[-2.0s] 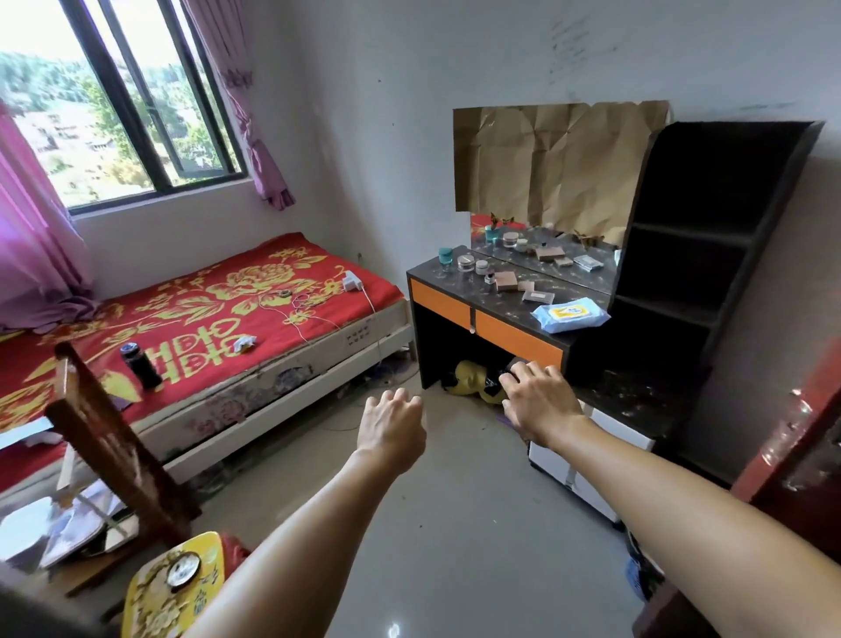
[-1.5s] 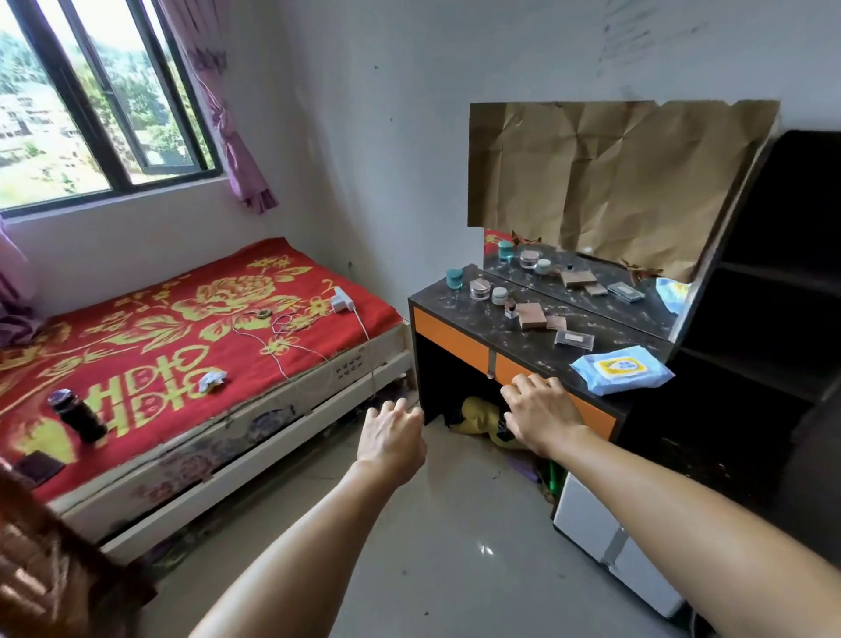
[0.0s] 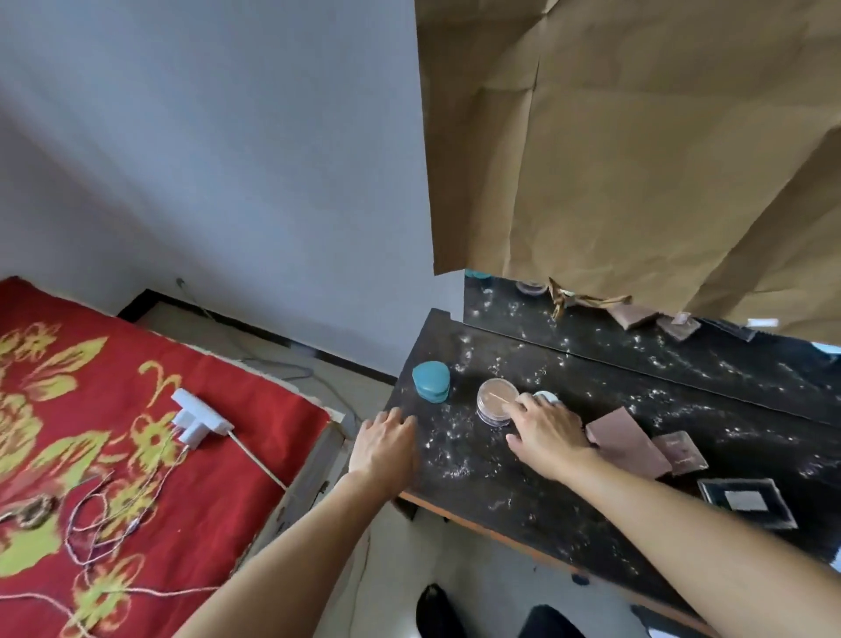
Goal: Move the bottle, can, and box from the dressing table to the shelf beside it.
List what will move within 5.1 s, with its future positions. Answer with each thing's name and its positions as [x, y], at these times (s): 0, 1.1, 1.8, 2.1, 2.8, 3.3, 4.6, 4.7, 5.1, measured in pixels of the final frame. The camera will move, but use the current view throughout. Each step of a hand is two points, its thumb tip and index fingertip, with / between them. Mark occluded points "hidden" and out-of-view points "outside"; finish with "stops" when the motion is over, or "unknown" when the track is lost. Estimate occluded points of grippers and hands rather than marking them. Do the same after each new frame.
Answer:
teal jar: [431, 381] [439, 382] [699, 550] outside outside outside outside outside outside
clear round powder jar: [497, 401] [509, 400] outside outside outside outside outside stops
left hand: [417, 442]/[413, 425] [437, 396]/[444, 361] [690, 569]/[730, 517] outside outside outside outside outside outside
right hand: [507, 432]/[506, 407] [509, 419]/[509, 377] outside outside outside outside outside outside outside

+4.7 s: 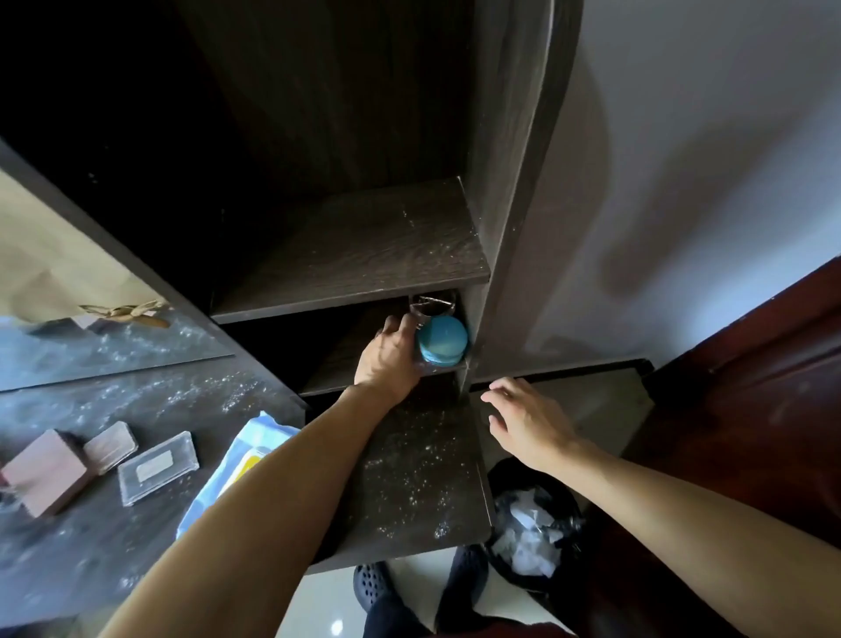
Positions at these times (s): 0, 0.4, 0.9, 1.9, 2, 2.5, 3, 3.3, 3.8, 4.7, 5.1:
white-lidded jar: outside outside outside outside outside outside outside [21, 581] [204, 548] [385, 345] [387, 318]
small red jar: outside outside outside outside outside [24, 464] [76, 551] outside outside [462, 462] [459, 424]
left hand: [426, 368]/[415, 320] [253, 438]/[263, 421] [7, 546]/[10, 545] outside outside outside outside [13, 611]/[41, 539] [195, 577]/[217, 515] [390, 361]/[376, 322] [372, 334]/[368, 309]
right hand: [491, 414]/[487, 397] [353, 430]/[342, 410] [133, 486]/[126, 473] outside outside outside/[5, 460] [38, 575]/[52, 554] outside outside [443, 474]/[455, 448] [449, 439]/[454, 413]

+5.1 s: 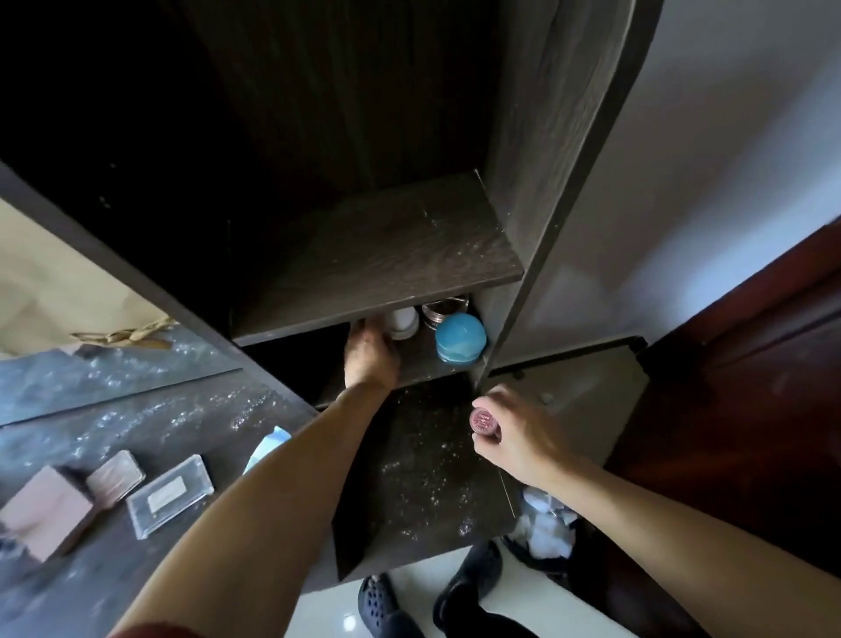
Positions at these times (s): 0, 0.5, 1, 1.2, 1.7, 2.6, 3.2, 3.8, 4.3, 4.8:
small red jar: [484, 422] [440, 392] [400, 365] [406, 359] stops
tiny black square case: outside outside outside outside outside outside [6, 556] [99, 552] [291, 518] hidden
pink box: [46, 513] [46, 513] [46, 513] [46, 513] [46, 513] [31, 512] [53, 502] [188, 575] [383, 615] [453, 482]
left hand: [386, 338]/[379, 312] [349, 446]/[350, 434] [317, 503]/[317, 489] [270, 513]/[271, 498] outside outside outside/[22, 533] [102, 558]/[114, 525] [292, 528]/[297, 498] [361, 376]/[370, 350]
right hand: [477, 439]/[480, 412] [407, 382]/[395, 364] [410, 367]/[400, 356] [362, 415]/[357, 402] [123, 580]/[124, 553] [14, 572]/[19, 482] [10, 558]/[64, 465] outside/[211, 556] outside/[411, 595] [428, 523]/[475, 455]

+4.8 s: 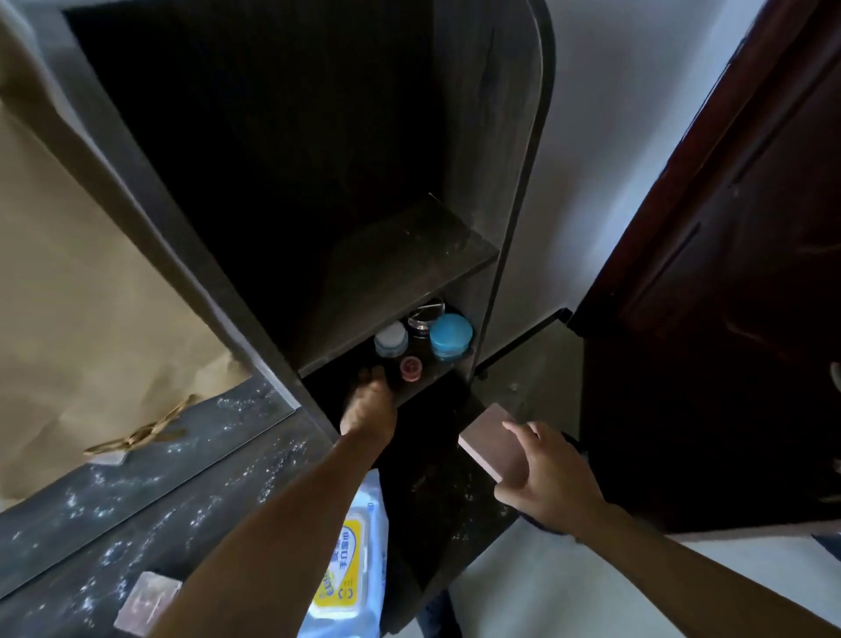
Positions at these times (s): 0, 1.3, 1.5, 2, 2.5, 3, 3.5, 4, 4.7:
pink box: [495, 446] [318, 274] [310, 293] [299, 296] [296, 303] stops
small pink clear compact: [147, 604] [147, 604] [147, 604] [147, 604] [147, 604] [147, 604] [156, 594] [159, 603] [411, 413]
clear rectangular case with label: [218, 593] [218, 593] [218, 593] [218, 593] [218, 593] [218, 593] [215, 592] [219, 584] [491, 430]
left hand: [379, 396]/[378, 372] [286, 394]/[278, 367] [278, 391]/[274, 375] [294, 419]/[286, 402] outside outside/[114, 619] [155, 612]/[130, 575] [154, 607]/[146, 632] [408, 418]/[397, 422]
right hand: [492, 484]/[504, 417] [315, 318]/[327, 266] [331, 344]/[312, 290] [320, 334]/[306, 286] [303, 562]/[301, 556] [233, 594]/[194, 557] [241, 595]/[222, 556] [232, 583]/[247, 561] [504, 436]/[506, 420]

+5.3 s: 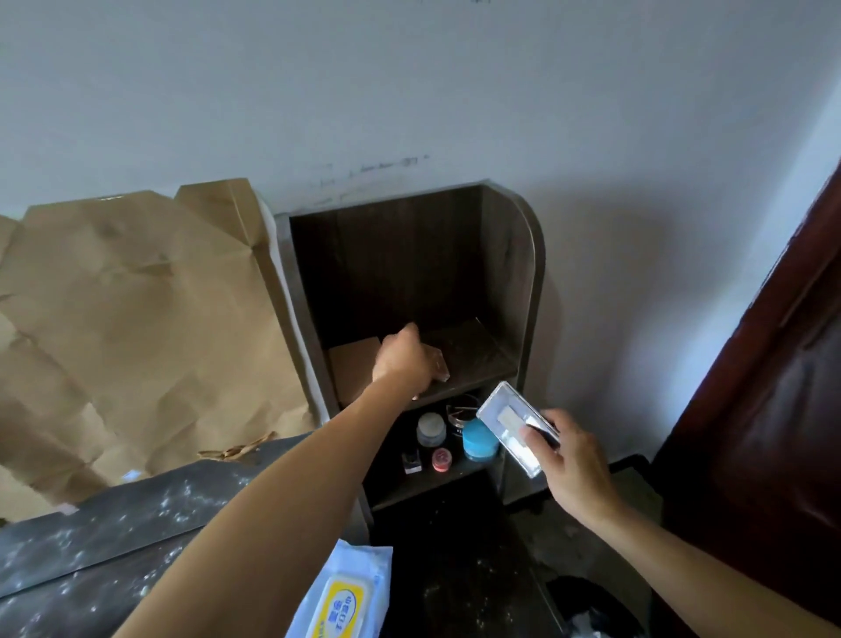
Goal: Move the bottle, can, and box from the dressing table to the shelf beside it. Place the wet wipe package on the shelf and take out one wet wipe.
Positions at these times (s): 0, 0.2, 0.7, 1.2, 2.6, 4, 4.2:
clear rectangular case with label: [518, 428] [505, 383] [480, 356] [466, 343] [476, 363] stops
blue wet wipe package: [342, 599] [342, 599] [342, 599] [342, 599] [340, 627] [420, 336] [415, 341]
left hand: [424, 355]/[419, 346] [425, 359]/[420, 354] [424, 389]/[420, 372] [417, 374]/[412, 370] outside [397, 385]/[386, 356] [393, 408]/[390, 365]
right hand: [525, 428]/[532, 421] [513, 381]/[519, 372] [472, 384]/[491, 345] [486, 369]/[468, 352] [353, 562]/[368, 567] [462, 308]/[467, 315] [442, 328]/[443, 302]

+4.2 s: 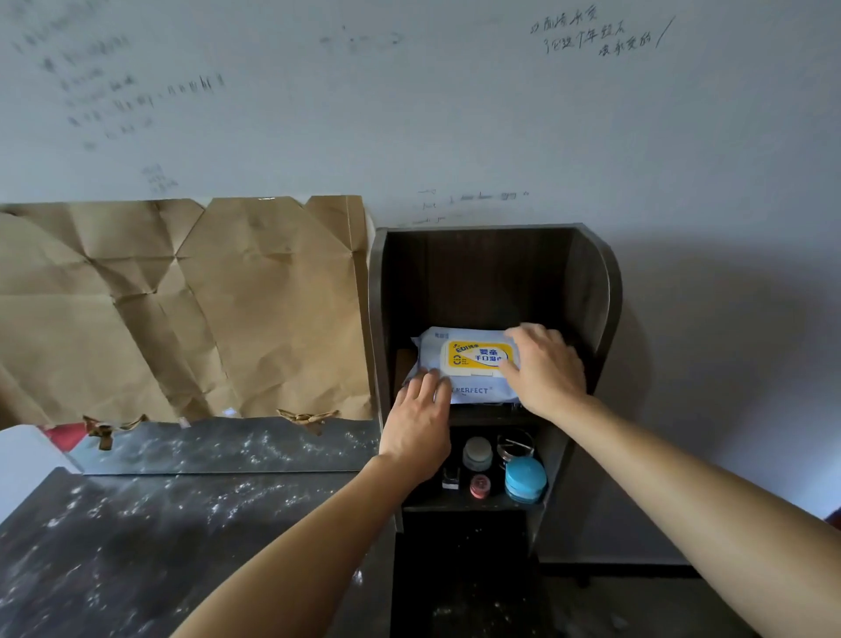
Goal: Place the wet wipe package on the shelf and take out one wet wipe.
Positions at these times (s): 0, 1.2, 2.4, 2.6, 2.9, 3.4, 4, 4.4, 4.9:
left hand: [437, 419]/[444, 379] [462, 346]/[454, 357] [452, 350]/[449, 361] [452, 350]/[447, 362] [451, 351]/[445, 363] [450, 351]/[446, 363] [450, 351]/[444, 363] [453, 346]/[450, 358] [447, 341]/[443, 352]
right hand: [502, 358]/[509, 332] [512, 334]/[504, 327] [481, 359]/[490, 363] [479, 355]/[481, 359] [484, 352]/[484, 360] [479, 354]/[486, 356] [482, 349]/[493, 359] [482, 351]/[483, 360] [493, 331]/[496, 339]

